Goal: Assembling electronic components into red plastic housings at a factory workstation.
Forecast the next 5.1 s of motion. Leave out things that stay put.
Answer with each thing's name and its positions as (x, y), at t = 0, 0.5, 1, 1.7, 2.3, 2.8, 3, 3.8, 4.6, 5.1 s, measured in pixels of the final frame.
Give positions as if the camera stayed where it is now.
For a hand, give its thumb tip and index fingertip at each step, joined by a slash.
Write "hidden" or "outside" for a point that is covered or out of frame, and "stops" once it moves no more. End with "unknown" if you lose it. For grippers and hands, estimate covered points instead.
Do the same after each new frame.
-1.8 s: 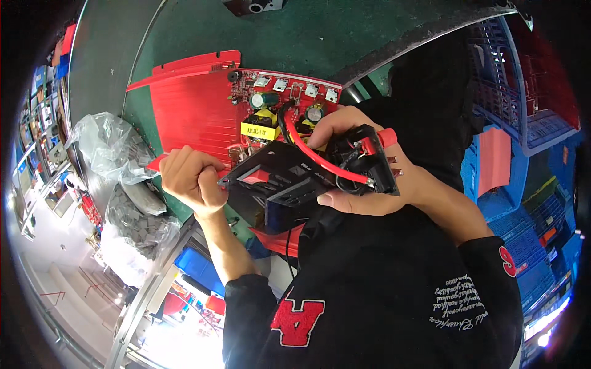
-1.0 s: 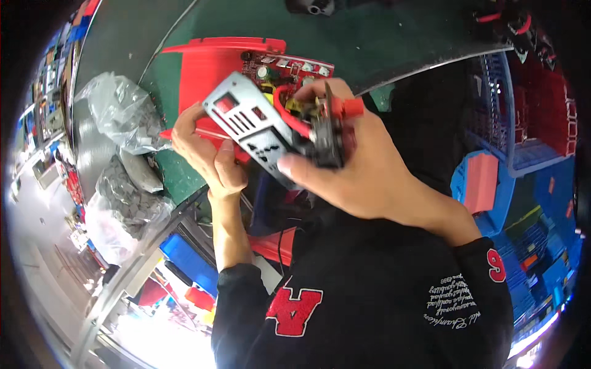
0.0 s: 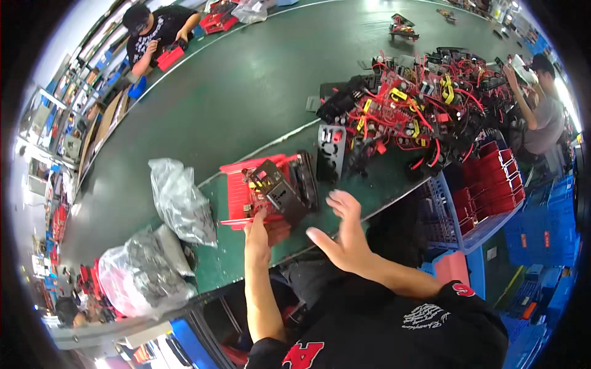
red ribbed housing: (249, 194) (220, 60) (169, 74) stops
red circuit board with black end panels: (277, 187) (243, 41) (188, 55) stops
red ribbed housing: hidden hidden (475, 221) (499, 188) (398, 220) (365, 229) (370, 218) (366, 215) (368, 256) (357, 239)
left hand: (263, 206)/(275, 209) (232, 91)/(236, 90) (234, 198)/(230, 198) (373, 254)/(373, 250) (367, 252)/(348, 214) (341, 225)/(342, 212) (340, 221)/(344, 208) (289, 204)/(301, 211) (322, 227)/(320, 208) (260, 231)/(254, 232)
right hand: (315, 233)/(341, 193) (392, 238)/(408, 219) (478, 217)/(479, 219) (494, 207)/(495, 209) (430, 264)/(447, 224) (380, 262)/(386, 237) (380, 261)/(386, 238) (387, 244)/(385, 230) (390, 236)/(372, 234) (371, 238)/(357, 235)

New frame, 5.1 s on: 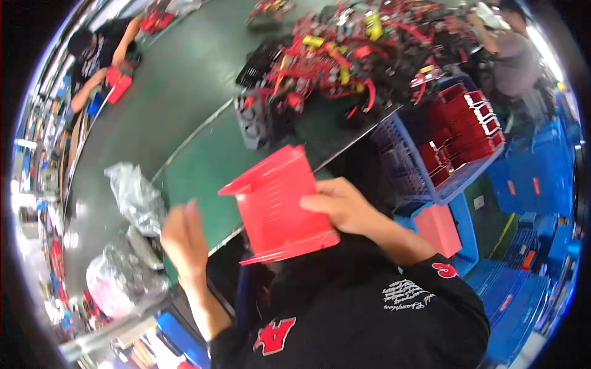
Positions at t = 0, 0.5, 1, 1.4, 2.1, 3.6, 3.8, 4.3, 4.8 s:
red ribbed housing: (282, 205) (215, 190) (214, 177) (214, 195) (169, 195) (188, 182) (215, 196) stops
red circuit board with black end panels: (270, 9) (270, 9) (253, 15) (236, 26) (205, 86) (307, 193) (300, 202) (282, 209) (281, 205)
left hand: (197, 213)/(193, 214) (251, 219)/(229, 221) (254, 197)/(230, 208) (256, 208)/(235, 222) (206, 167)/(201, 139) (206, 179)/(207, 194) (213, 210)/(217, 216) (205, 197)/(209, 204) (202, 197)/(208, 208)
right hand: (306, 201)/(293, 200) (290, 162)/(290, 151) (250, 17)/(254, 15) (248, 31)/(252, 30) outside (353, 204)/(325, 180) (331, 224)/(321, 200) (305, 237)/(303, 208) (302, 230)/(301, 203)

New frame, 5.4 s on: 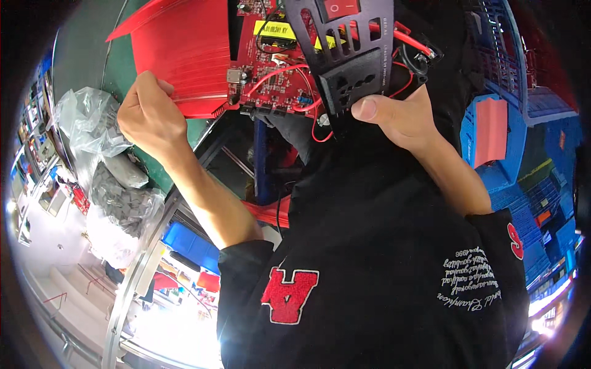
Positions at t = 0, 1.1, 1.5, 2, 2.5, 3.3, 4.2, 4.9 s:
red ribbed housing: (182, 55) (181, 53) (181, 57) (169, 56) (126, 69) (87, 86) (157, 45) (169, 58)
red circuit board with black end panels: (295, 54) (296, 11) (297, 3) outside (209, 34) (177, 30) (211, 3) hidden
left hand: (148, 76)/(167, 88) (155, 83)/(171, 95) (156, 88)/(173, 103) (155, 84)/(175, 87) (241, 113)/(221, 86) (269, 105)/(226, 96) (164, 93)/(152, 103) (150, 85)/(157, 93)
right hand: (358, 99)/(345, 48) (348, 102)/(341, 40) (343, 112)/(333, 33) (312, 95)/(309, 23) (337, 58)/(326, 20) (329, 59)/(326, 23) (352, 68)/(356, 11) (255, 54)/(254, 33)

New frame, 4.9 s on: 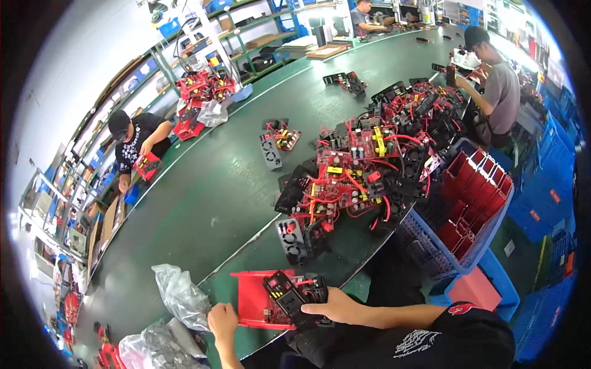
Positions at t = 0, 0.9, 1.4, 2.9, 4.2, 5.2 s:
red ribbed housing: (263, 299) (265, 305) (195, 208) (167, 170) stops
red circuit board with black end panels: (291, 298) (253, 310) (195, 196) (149, 204) hidden hidden
red circuit board with black end panels: (281, 139) (281, 139) (281, 139) (259, 247) (301, 309) (480, 322)
left hand: (230, 305)/(230, 312) (251, 312)/(272, 312) (201, 215)/(209, 214) (226, 310)/(243, 291) (312, 319)/(289, 311) (452, 217)/(448, 216)
right hand: (305, 308)/(303, 299) (289, 311)/(286, 287) (332, 296)/(329, 276) (250, 221)/(226, 204) (345, 332)/(337, 307) (481, 320)/(475, 328)

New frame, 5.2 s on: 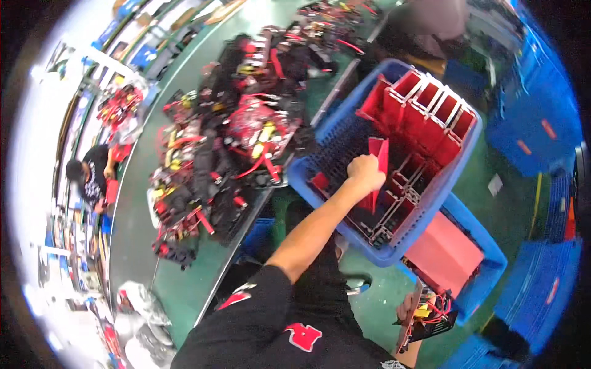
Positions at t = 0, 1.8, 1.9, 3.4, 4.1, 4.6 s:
red circuit board with black end panels: (427, 315) (273, 290) (274, 289) (251, 307) (284, 235) (433, 92)
red ribbed housing: (374, 173) (196, 297) (196, 297) (195, 300) (182, 298) (189, 298)
left hand: (377, 176)/(373, 173) (184, 307)/(174, 307) (182, 305)/(170, 305) (180, 288)/(177, 282) (172, 297)/(169, 291) (187, 305)/(189, 308)
right hand: (431, 309)/(421, 319) (273, 308)/(269, 283) (272, 307)/(270, 282) (260, 327)/(255, 304) (283, 280)/(274, 249) (426, 165)/(407, 130)

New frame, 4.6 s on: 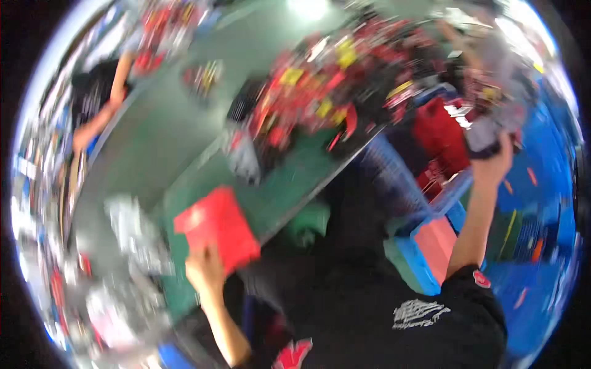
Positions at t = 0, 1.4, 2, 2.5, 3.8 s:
red circuit board with black end panels: (489, 111) (284, 227) (281, 227) (278, 225) (255, 225)
left hand: (213, 240)/(212, 246) (215, 254)/(220, 255) (217, 257)/(221, 259) (217, 260)/(220, 260) (220, 250)/(222, 252)
right hand: (506, 130)/(498, 116) (307, 252)/(301, 221) (305, 255)/(297, 227) (303, 254)/(293, 229) (277, 241)/(273, 231)

